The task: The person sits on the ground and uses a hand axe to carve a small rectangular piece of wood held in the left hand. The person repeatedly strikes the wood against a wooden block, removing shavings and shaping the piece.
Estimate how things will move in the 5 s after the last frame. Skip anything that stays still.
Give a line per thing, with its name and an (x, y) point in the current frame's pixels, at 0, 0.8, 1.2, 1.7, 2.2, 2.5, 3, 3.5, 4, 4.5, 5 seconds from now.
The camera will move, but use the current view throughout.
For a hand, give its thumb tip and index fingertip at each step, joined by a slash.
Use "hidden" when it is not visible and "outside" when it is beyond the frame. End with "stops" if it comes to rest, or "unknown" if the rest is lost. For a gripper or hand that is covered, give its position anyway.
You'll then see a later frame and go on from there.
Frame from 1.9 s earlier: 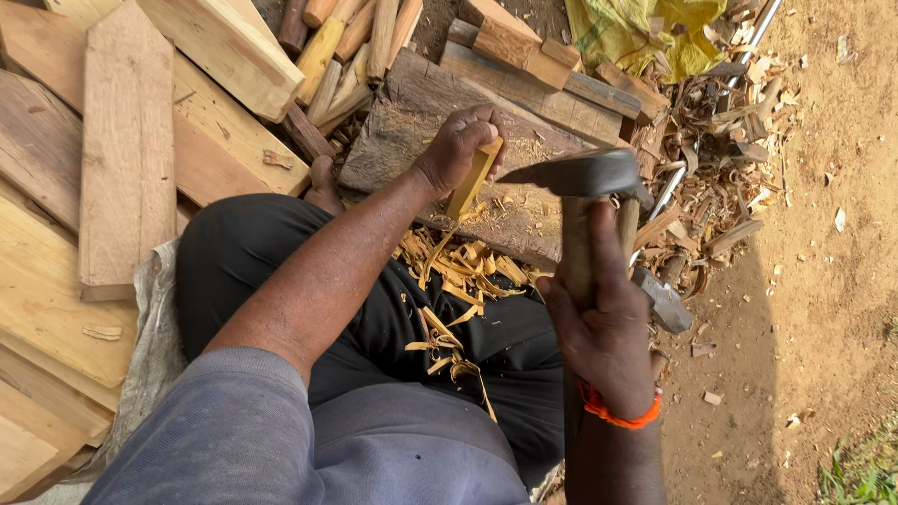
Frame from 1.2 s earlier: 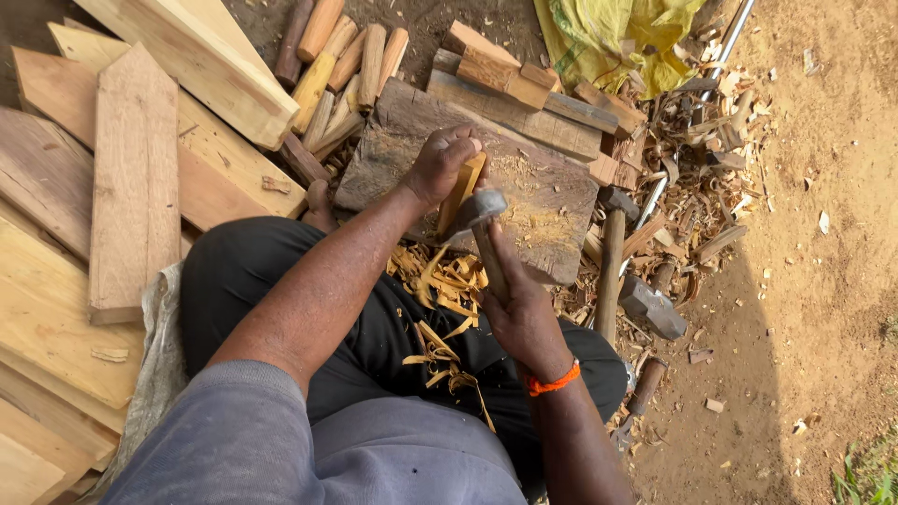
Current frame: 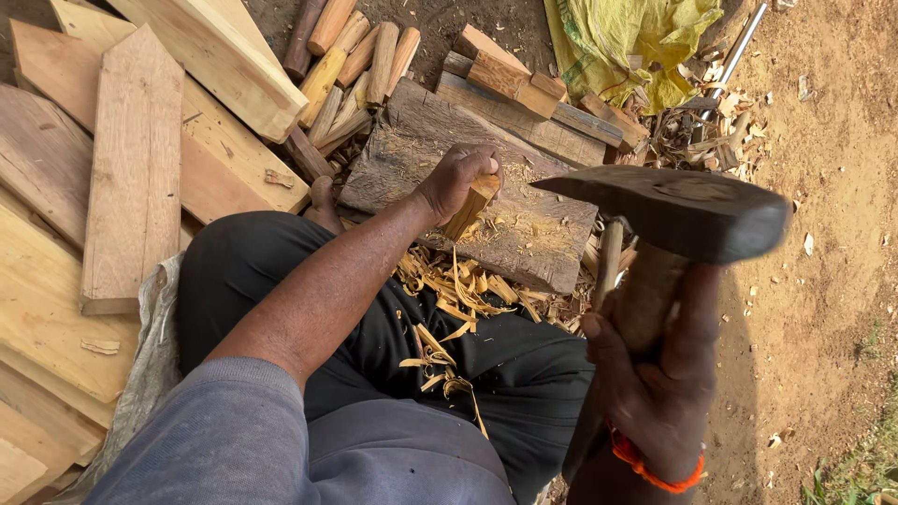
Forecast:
hand axe with steel head and wooden handle: (666, 252) (544, 212) (655, 260) (702, 272) (701, 258) (541, 217) (547, 224) (576, 218) (582, 215) (494, 217) (478, 235)
small yellowish carved wood piece: (471, 206) (467, 215) (472, 215) (469, 211) (466, 209) (465, 205) (460, 210) (464, 203) (463, 200) (464, 190) (460, 201)
left hand: (488, 167)/(489, 182) (487, 165)/(489, 184) (490, 176)/(493, 195) (481, 165)/(486, 182) (477, 162)/(484, 180) (473, 154)/(475, 168) (469, 159)/(476, 176) (474, 159)/(481, 177) (473, 157)/(478, 173) (480, 152)/(484, 171) (473, 156)/(479, 171)
right hand: (587, 331)/(698, 264) (528, 299)/(565, 227) (591, 307)/(688, 222) (603, 329)/(733, 249) (606, 330)/(725, 256) (523, 298)/(558, 226) (526, 307)/(566, 235) (546, 309)/(602, 236) (542, 309)/(588, 239) (493, 297)/(519, 230) (482, 296)/(500, 223)

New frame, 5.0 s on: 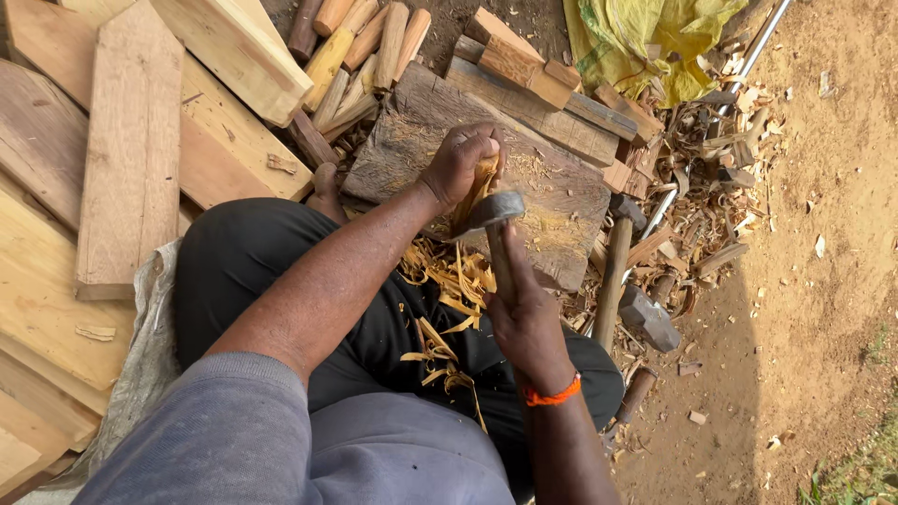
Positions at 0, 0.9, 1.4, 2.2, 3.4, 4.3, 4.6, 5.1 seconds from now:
hand axe with steel head and wooden handle: (495, 227) (545, 244) (544, 248) (541, 220) (641, 221) (575, 218) (512, 220) (508, 227)
small yellowish carved wood piece: (476, 189) (485, 182) (500, 207) (483, 202) (482, 192) (478, 200) (482, 191) (487, 199)
left hand: (494, 143)/(499, 159) (511, 139)/(493, 133) (526, 169)/(535, 156) (515, 163)/(509, 180) (511, 156)/(503, 174) (511, 157)/(504, 176) (517, 163)/(507, 180) (513, 166)/(504, 185)
right hand: (493, 290)/(520, 218) (522, 307)/(566, 249) (523, 311)/(564, 250) (529, 301)/(581, 229) (581, 311)/(666, 241) (545, 296)/(604, 221) (498, 288)/(531, 210) (498, 298)/(532, 219)

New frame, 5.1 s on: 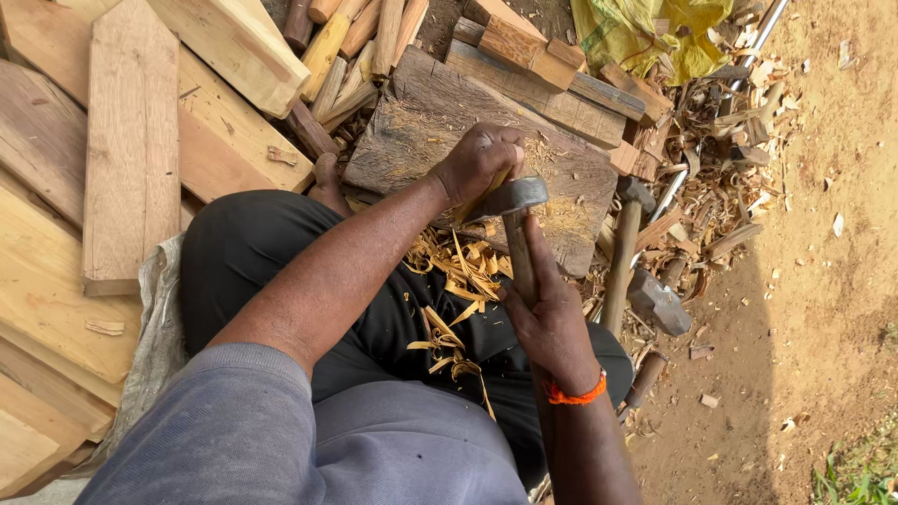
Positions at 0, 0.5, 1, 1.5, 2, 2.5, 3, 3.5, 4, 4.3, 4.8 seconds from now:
hand axe with steel head and wooden handle: (512, 216) (527, 206) (520, 212) (523, 212) (522, 226) (535, 224) (540, 226) (659, 239) (669, 237) (597, 200) (524, 223)
small yellowish carved wood piece: (490, 187) (483, 191) (471, 196) (477, 190) (474, 191) (468, 174) (474, 173) (487, 190) (484, 187) (487, 184) (487, 202)
left hand: (516, 151)/(507, 171) (515, 147)/(507, 165) (510, 142)/(506, 160) (506, 132)/(500, 151) (503, 131)/(496, 148) (494, 102)/(489, 141) (494, 88)/(500, 141) (513, 143)/(501, 164) (512, 140)/(503, 157) (519, 135)/(509, 155) (527, 145)/(519, 165)
right hand: (503, 289)/(537, 207) (509, 285)/(549, 208) (511, 273)/(556, 191) (504, 281)/(539, 203) (505, 290)/(536, 220) (521, 302)/(558, 233) (523, 304)/(560, 235) (589, 312)/(687, 237) (597, 317)/(694, 242) (561, 293)/(630, 219) (520, 310)/(558, 239)

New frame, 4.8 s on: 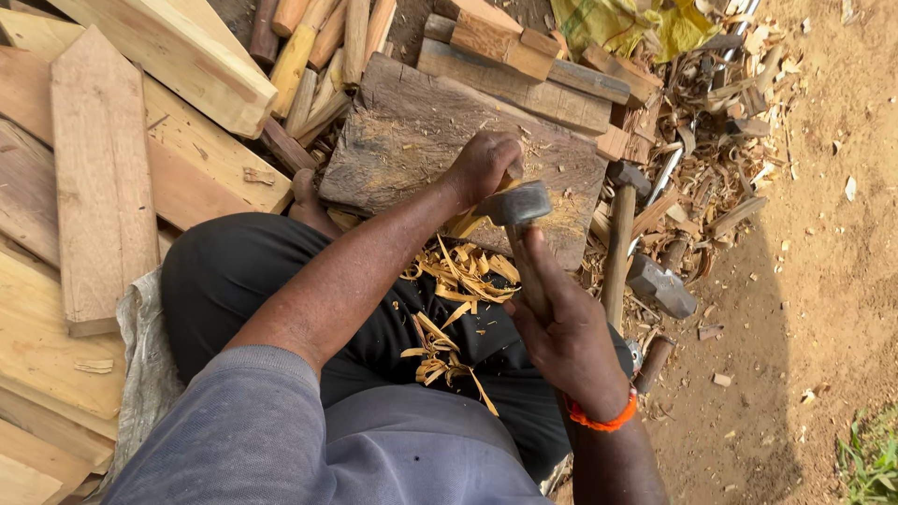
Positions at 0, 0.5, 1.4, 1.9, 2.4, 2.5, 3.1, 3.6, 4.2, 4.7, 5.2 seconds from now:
hand axe with steel head and wooden handle: (515, 226) (554, 226) (511, 229) (527, 222) (514, 236) (554, 228) (541, 256) (570, 243) (573, 248) (587, 251) (586, 245)
small yellowish carved wood piece: (483, 205) (493, 205) (504, 196) (505, 194) (495, 202) (498, 193) (494, 192) (474, 190) (500, 185) (511, 179) (524, 219)
left hand: (518, 146)/(512, 166) (524, 144)/(515, 164) (535, 150)/(525, 169) (532, 150)/(522, 169) (536, 148)/(523, 163) (531, 142)/(520, 159) (524, 131)/(518, 152) (502, 107)/(506, 155) (499, 230)/(490, 179) (499, 195)/(496, 159) (529, 248)/(543, 214)
right hand: (517, 312)/(548, 240) (533, 307)/(574, 231) (521, 308)/(539, 229) (517, 297)/(550, 215) (506, 299)/(537, 221) (539, 312)/(581, 241) (517, 319)/(562, 244) (540, 308)/(592, 246) (542, 310)/(593, 249) (557, 311)/(607, 250) (556, 313)/(605, 253)

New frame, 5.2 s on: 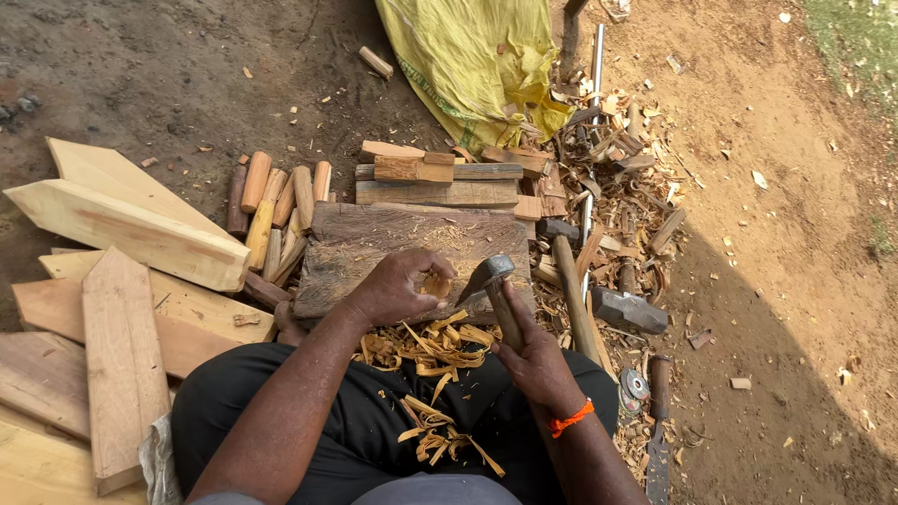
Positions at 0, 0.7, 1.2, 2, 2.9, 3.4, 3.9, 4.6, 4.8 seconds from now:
hand axe with steel head and wooden handle: (494, 288) (492, 285) (489, 286) (487, 283) (437, 268) (448, 251) (453, 255) (508, 258) (422, 287)
small yellowish carved wood piece: (435, 285) (395, 262) (400, 266) (408, 273) (403, 284) (405, 280) (407, 285) stops
left hand: (449, 306)/(448, 275) (392, 226)/(404, 224) (390, 220)/(407, 227) (405, 224)/(420, 244) (415, 237)/(416, 247) (412, 240)/(413, 248) (414, 243)/(413, 251) (414, 243)/(414, 252) (422, 242)/(420, 252)
right hand: (495, 354)/(511, 288) (490, 345)/(508, 283) (485, 348)/(505, 284) (487, 350)/(505, 279) (444, 327)/(452, 247) (465, 326)/(474, 242) (461, 330)/(467, 250) (486, 338)/(530, 249) (435, 338)/(431, 264)

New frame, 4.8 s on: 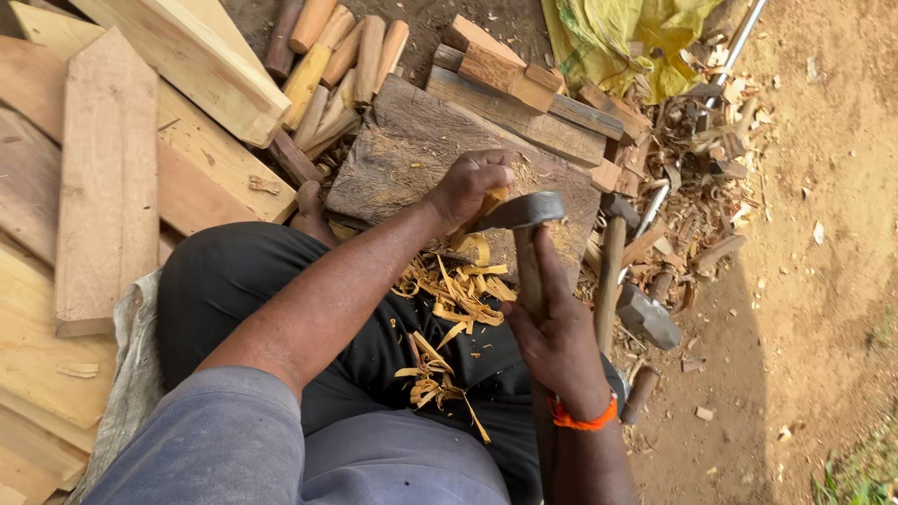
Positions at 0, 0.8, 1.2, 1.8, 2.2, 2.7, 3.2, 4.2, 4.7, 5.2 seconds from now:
hand axe with steel head and wooden handle: (525, 231) (551, 239) (579, 242) (485, 233) (494, 232) (533, 225) (516, 223) (543, 213) (531, 219) (552, 218)
small yellowish carved wood piece: (478, 213) (472, 203) (472, 199) (477, 189) (477, 192) (480, 198) (477, 201) (483, 193) (475, 187) (471, 185)
left hand: (513, 165)/(504, 174) (499, 158)/(491, 169) (495, 150)/(489, 163) (503, 153)/(499, 166) (502, 148)/(498, 162) (511, 152)/(512, 165) (506, 156)/(507, 165) (499, 152)/(501, 159) (491, 146)/(494, 153) (491, 145)/(493, 153)
right hand: (512, 292)/(554, 211) (518, 306)/(574, 227) (528, 310)/(595, 236) (482, 302)/(508, 223) (489, 306)/(518, 232) (516, 304)/(550, 228) (501, 295)/(534, 214) (515, 301)/(560, 229) (512, 308)/(554, 237) (528, 310)/(577, 242)

